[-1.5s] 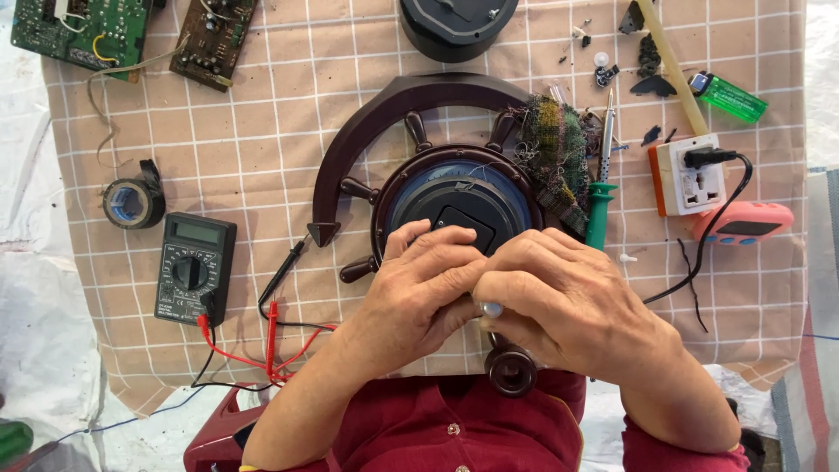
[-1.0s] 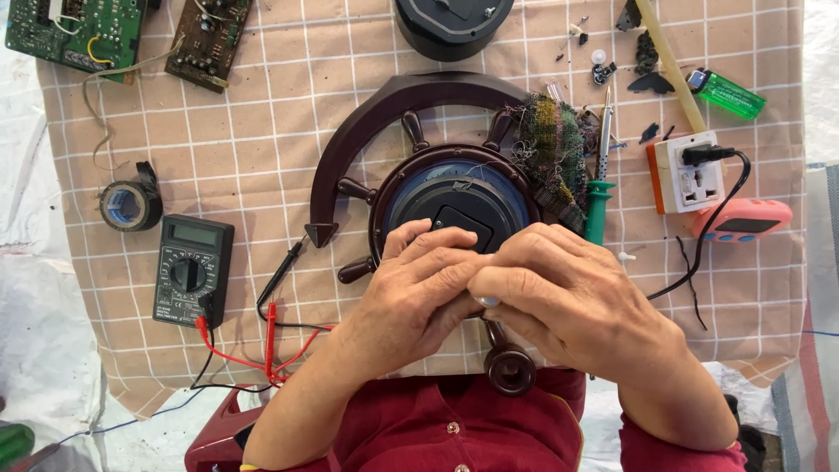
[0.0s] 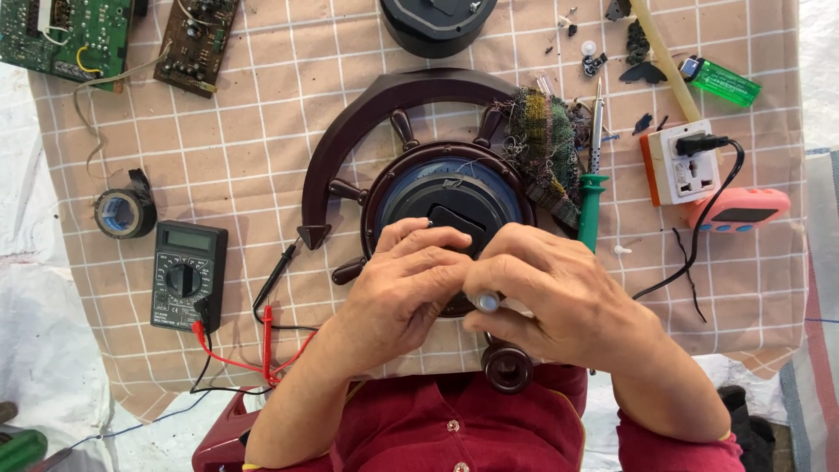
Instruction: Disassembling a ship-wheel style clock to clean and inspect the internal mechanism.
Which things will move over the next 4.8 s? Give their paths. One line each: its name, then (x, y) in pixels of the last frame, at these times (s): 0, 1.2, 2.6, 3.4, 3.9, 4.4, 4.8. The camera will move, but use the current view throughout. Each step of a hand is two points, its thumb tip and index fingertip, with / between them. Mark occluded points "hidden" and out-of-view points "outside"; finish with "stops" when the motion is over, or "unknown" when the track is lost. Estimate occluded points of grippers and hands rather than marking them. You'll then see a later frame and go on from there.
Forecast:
clear yellow tester screwdriver: (488, 300) (533, 240) (442, 235) (445, 236) (445, 240) (446, 244) (439, 239)
left hand: (453, 281)/(478, 277) (448, 288)/(446, 263) (434, 286)/(442, 268) stops
right hand: (467, 318)/(477, 294) (526, 259)/(512, 227) (423, 247)/(413, 228) (421, 242)/(415, 230) (420, 244)/(416, 233) (417, 249)/(416, 240) (405, 247)/(417, 235)

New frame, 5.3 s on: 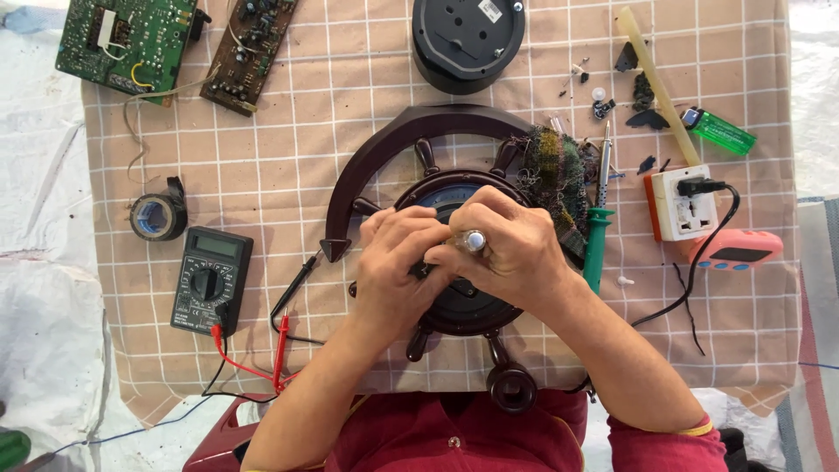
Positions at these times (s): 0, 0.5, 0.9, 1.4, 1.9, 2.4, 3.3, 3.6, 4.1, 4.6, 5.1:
clear yellow tester screwdriver: (468, 241) (461, 243) (461, 247) (466, 245) (466, 246) (469, 246) (540, 302) (520, 314) (499, 318) (494, 325) (494, 317)
left hand: (453, 241)/(453, 232) (457, 246)/(464, 235) (458, 252)/(465, 233) (461, 250)/(467, 234) (461, 251)/(473, 237) (464, 254)/(470, 227) (462, 314)/(466, 295) (461, 314)/(466, 295) (456, 311)/(464, 292) (458, 312)/(462, 295) (490, 311)/(482, 296)
right hand: (425, 253)/(454, 240) (460, 246)/(438, 228) (466, 255)/(435, 225) (470, 260)/(441, 223) (459, 265)/(447, 228) (445, 266)/(449, 238) (512, 311)/(502, 289) (503, 322)/(491, 302) (484, 327)/(475, 309) (475, 330)/(472, 319) (468, 329)/(471, 297)

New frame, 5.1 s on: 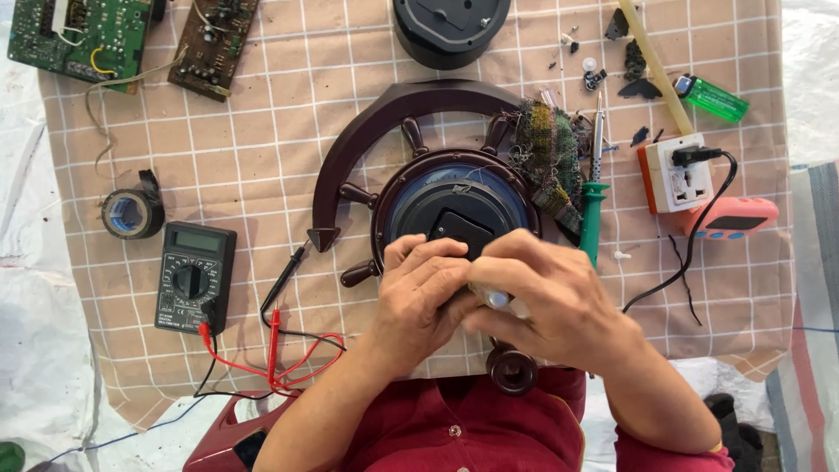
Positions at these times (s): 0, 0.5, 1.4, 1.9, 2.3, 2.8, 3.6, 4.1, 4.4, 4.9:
clear yellow tester screwdriver: (493, 298) (492, 307) (486, 304) (499, 293) (519, 299) (628, 224) (627, 229) stops
frayed dark multicolored cloth: (552, 160) (552, 160) (552, 160) (552, 160) (552, 160) (552, 160) (592, 168) (439, 162) (509, 243) (550, 155)
left hand: (488, 293)/(479, 277) (470, 276)/(466, 260) (473, 272)/(473, 280) (479, 282)/(482, 269) (481, 282)/(485, 279) (402, 288)/(412, 281) (454, 316)/(446, 280) (452, 299)/(453, 269) stops
right hand: (467, 312)/(468, 278) (474, 320)/(480, 295) (464, 308)/(463, 293) (481, 311)/(468, 274) (493, 304)/(503, 295) (607, 221)/(618, 199) (635, 176)/(624, 177) (474, 197)/(449, 163) (534, 294)/(519, 266) (597, 182)/(571, 200)

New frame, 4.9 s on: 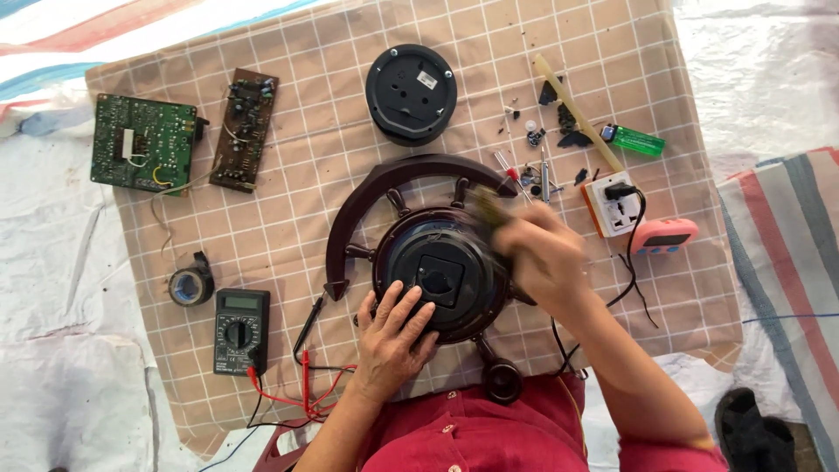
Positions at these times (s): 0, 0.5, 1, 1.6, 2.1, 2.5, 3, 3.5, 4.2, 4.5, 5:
frayed dark multicolored cloth: (489, 214) (564, 250) (720, 390) (556, 292) (535, 306) (490, 341) (605, 310) (525, 301) (501, 304) (503, 311) (488, 332)
left hand: (435, 328)/(432, 307) (437, 328)/(430, 307) (491, 253)/(491, 256) (542, 353)/(519, 235) (412, 308)/(431, 333) (391, 287)/(390, 323) unknown
right hand: (519, 234)/(500, 249) (592, 267)/(580, 276) (799, 402)/(769, 413) (591, 309)/(583, 317) (543, 297)/(525, 281) (492, 352)/(466, 340) (629, 304)/(613, 297) (548, 325)/(537, 287) (529, 312)/(512, 284) (520, 306)/(501, 271) (500, 333)/(481, 297)

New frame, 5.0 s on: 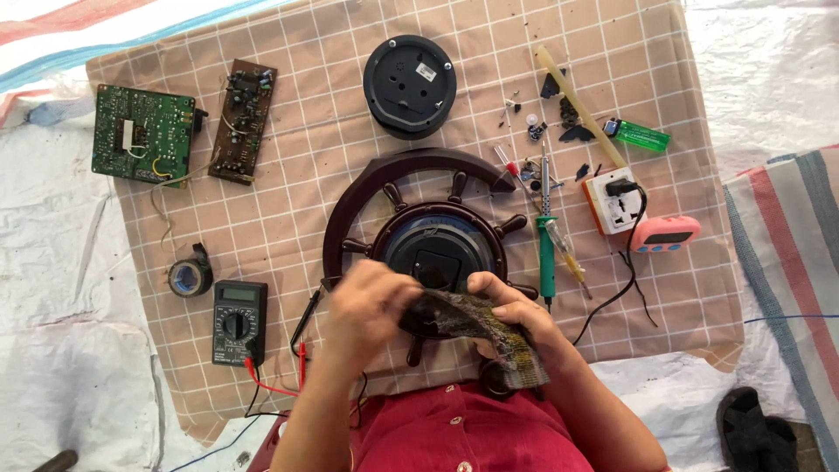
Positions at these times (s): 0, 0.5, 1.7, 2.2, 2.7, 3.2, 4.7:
frayed dark multicolored cloth: (482, 328) (499, 307) (477, 343) (492, 362) (473, 339) (460, 340) (485, 336)
left hand: (410, 286)/(410, 287) (135, 460)/(139, 446) (467, 335)/(464, 326) (474, 359)/(478, 358) (481, 376)/(468, 307) (443, 342)/(464, 332) (475, 338)/(458, 335)
right hand: (496, 329)/(476, 292) (510, 297)/(498, 279) (497, 367)/(495, 333) (519, 328)/(513, 331) (489, 344)/(489, 353) (511, 331)/(485, 251) (499, 308)/(481, 296)

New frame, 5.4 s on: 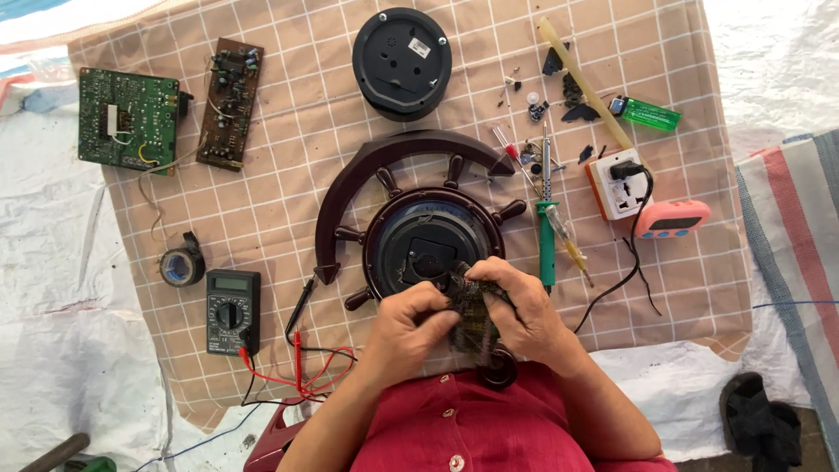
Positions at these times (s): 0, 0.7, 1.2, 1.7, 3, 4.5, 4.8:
frayed dark multicolored cloth: (473, 313) (481, 326) (563, 286) (503, 299) (452, 253) (398, 241) (383, 240)
left hand: (455, 316)/(451, 315) (364, 303)/(359, 325) outside unknown
right hand: (487, 289)/(468, 270) (491, 301)/(467, 301) (565, 276)/(551, 272) (530, 278)/(522, 263) (492, 269)/(482, 258) (467, 317)/(453, 302) (462, 314)/(450, 300)

